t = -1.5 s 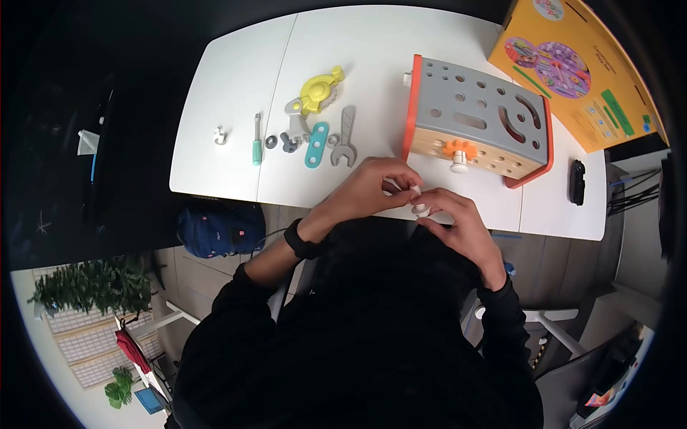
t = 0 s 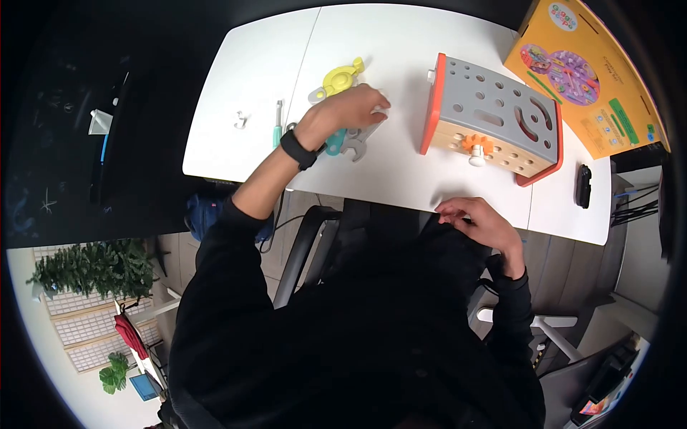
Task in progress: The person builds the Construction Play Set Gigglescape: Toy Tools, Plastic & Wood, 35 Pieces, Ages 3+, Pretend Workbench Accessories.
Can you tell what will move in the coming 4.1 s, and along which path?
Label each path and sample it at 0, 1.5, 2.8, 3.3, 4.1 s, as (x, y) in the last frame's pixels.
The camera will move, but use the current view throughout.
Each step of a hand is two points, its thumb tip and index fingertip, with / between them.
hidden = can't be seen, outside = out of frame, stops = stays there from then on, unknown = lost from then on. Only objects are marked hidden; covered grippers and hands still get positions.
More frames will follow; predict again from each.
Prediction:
wooden toy workbench with gray top and red ends: (494, 118) (494, 118) (494, 118) (508, 108) (498, 125)
white toy bolt with round collar: (378, 110) (352, 103) stops
dark gray toy bolt: hidden hidden (551, 193) (581, 201) (570, 203)
left hand: (381, 113)/(387, 102) (443, 227)/(452, 215) (397, 142)/(411, 122) (446, 98)/(434, 106) (455, 70)/(433, 76)
right hand: (453, 217)/(440, 208) (446, 207)/(441, 186) (537, 186)/(547, 175) (554, 173)/(573, 189) (543, 181)/(564, 170)

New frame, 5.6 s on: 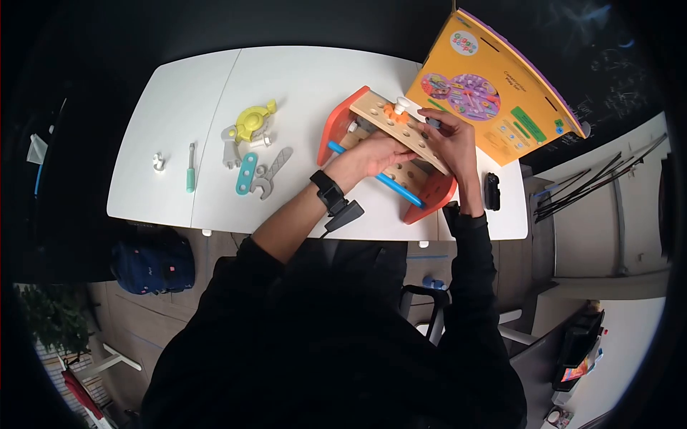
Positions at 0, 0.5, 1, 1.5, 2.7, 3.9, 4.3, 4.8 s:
wooden toy workbench with gray top and red ends: (392, 145) (391, 147) (391, 148) (390, 148) (392, 149) (390, 149) (380, 151) (376, 150)
dark gray toy bolt: (435, 123) (429, 131) (428, 137) (427, 133) (427, 136) (417, 147) (400, 180) (401, 187)
dark gray toy washer: hidden hidden hidden hidden hidden (417, 147) (400, 178) (401, 184)
left hand: (413, 140)/(416, 127) (415, 141)/(417, 124) (415, 142)/(417, 126) (417, 136)/(419, 126) (403, 148)/(412, 129) (334, 143)/(340, 107) (315, 167)/(320, 109) (289, 157)/(298, 117)
right hand: (423, 123)/(423, 112) (424, 124)/(419, 122) (429, 122)/(425, 121) (420, 127)/(427, 128) (420, 126)/(428, 130) (452, 167)/(465, 139) (433, 192)/(448, 149) (441, 194)/(449, 155)

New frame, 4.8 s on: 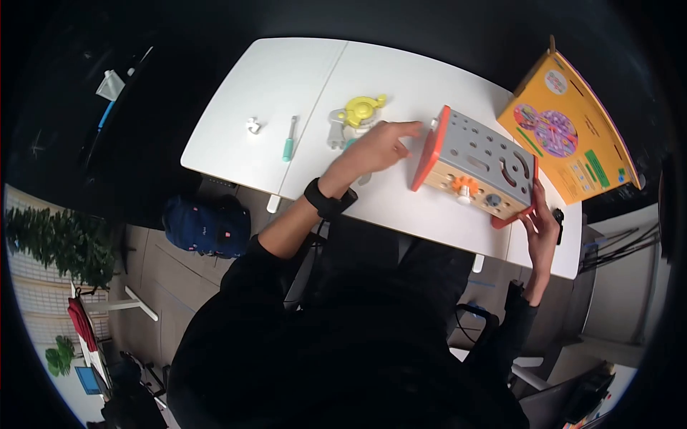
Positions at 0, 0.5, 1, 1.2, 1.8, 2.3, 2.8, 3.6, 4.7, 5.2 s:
white toy bolt with round collar: (372, 132) (377, 134) (448, 118) (506, 197) (545, 192) (516, 191) (534, 189) stops
left hand: (403, 150)/(418, 116) (374, 140)/(381, 128) (450, 131)/(467, 103) (502, 199)/(525, 177) (494, 150)/(506, 147) (505, 192)/(514, 172) (518, 189)/(527, 178) (537, 191)/(548, 180) (528, 179)/(538, 159) (528, 179)/(540, 148)
right hand: (522, 215)/(535, 181) (529, 219)/(540, 194) (551, 200)/(551, 189) (531, 214)/(537, 187) (543, 196)/(551, 179) (519, 201)/(522, 182) (530, 196)/(540, 179) (536, 182)/(535, 170) (550, 185)/(550, 174) (566, 194)/(564, 187)

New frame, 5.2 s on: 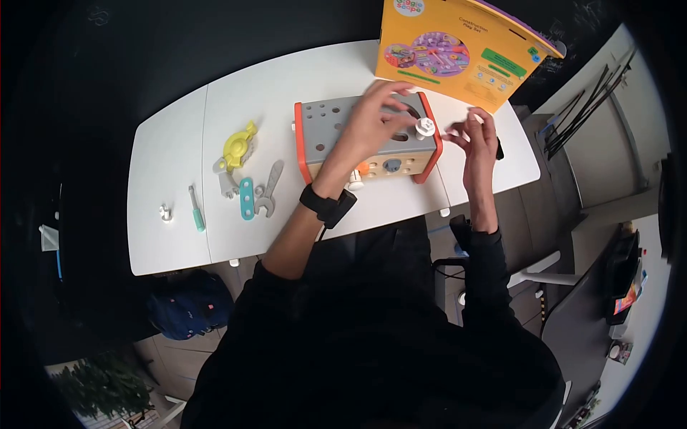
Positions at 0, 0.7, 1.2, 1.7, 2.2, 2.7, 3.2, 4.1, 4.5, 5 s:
yellow and gray toy circular saw: (236, 148) (236, 148) (236, 148) (236, 148) (236, 148) (236, 148) (236, 148) (279, 92) (302, 107) (310, 106)
left hand: (414, 124)/(412, 85) (418, 127)/(414, 82) (419, 129)/(414, 82) (401, 111)/(390, 77) (389, 105)/(408, 95) (276, 118)/(291, 109) (203, 163)/(199, 155) (293, 95)/(276, 62) (320, 106)/(298, 67) (315, 114)/(298, 70)
right hand: (472, 113)/(467, 105) (455, 118)/(448, 111) (467, 110)/(456, 103) (477, 117)/(466, 109) (458, 114)/(447, 107) (409, 157)/(431, 99) (408, 155)/(422, 99) stops

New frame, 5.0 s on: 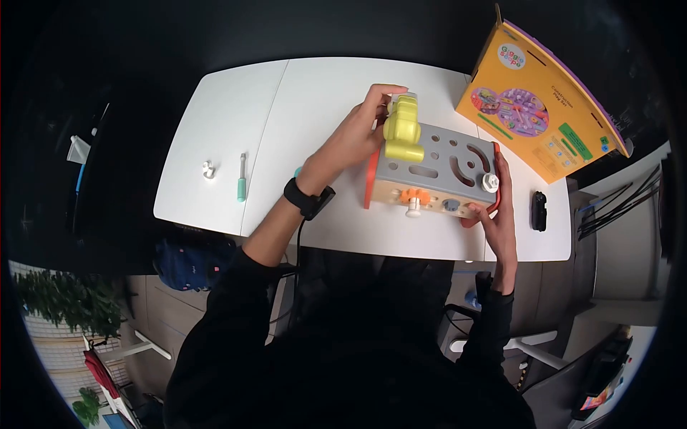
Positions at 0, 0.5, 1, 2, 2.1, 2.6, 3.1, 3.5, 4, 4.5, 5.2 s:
teal three-hole strip: (298, 172) (298, 172) (300, 185) (340, 164) (379, 187) (429, 179) (420, 172) (414, 157) stops
gray toy wrench: (325, 188) (325, 188) (325, 188) (325, 188) (325, 188) (325, 188) (325, 188) (322, 192) (319, 197) (333, 209) hidden
left hand: (401, 134)/(398, 85) (305, 165)/(309, 151) (303, 172)/(290, 159) (344, 170)/(339, 150) (371, 193)/(380, 172) (409, 187)/(441, 175) (403, 182)/(432, 175) (331, 199)/(343, 201) (316, 232)/(323, 198) (335, 250)/(332, 217) (430, 243)/(421, 197)

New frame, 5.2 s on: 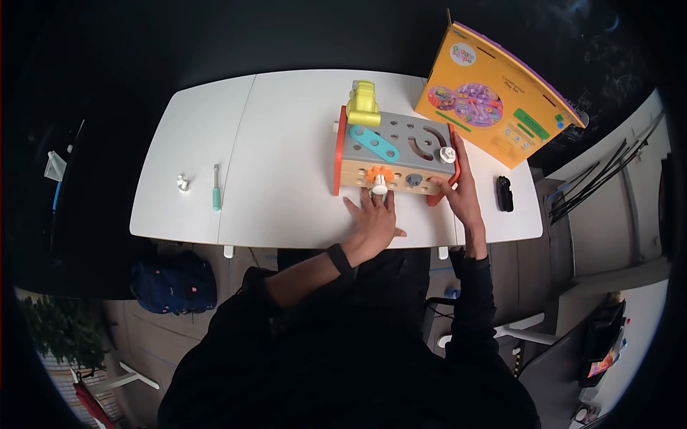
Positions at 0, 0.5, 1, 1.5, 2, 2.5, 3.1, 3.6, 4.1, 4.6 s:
left hand: (401, 232)/(388, 190) (412, 238)/(405, 195) (413, 239)/(407, 197) (396, 230)/(380, 187) (400, 252)/(415, 229) (275, 188)/(284, 176) (291, 181)/(292, 170) (302, 192)/(300, 177) (303, 186)/(301, 172) (305, 186)/(302, 172)

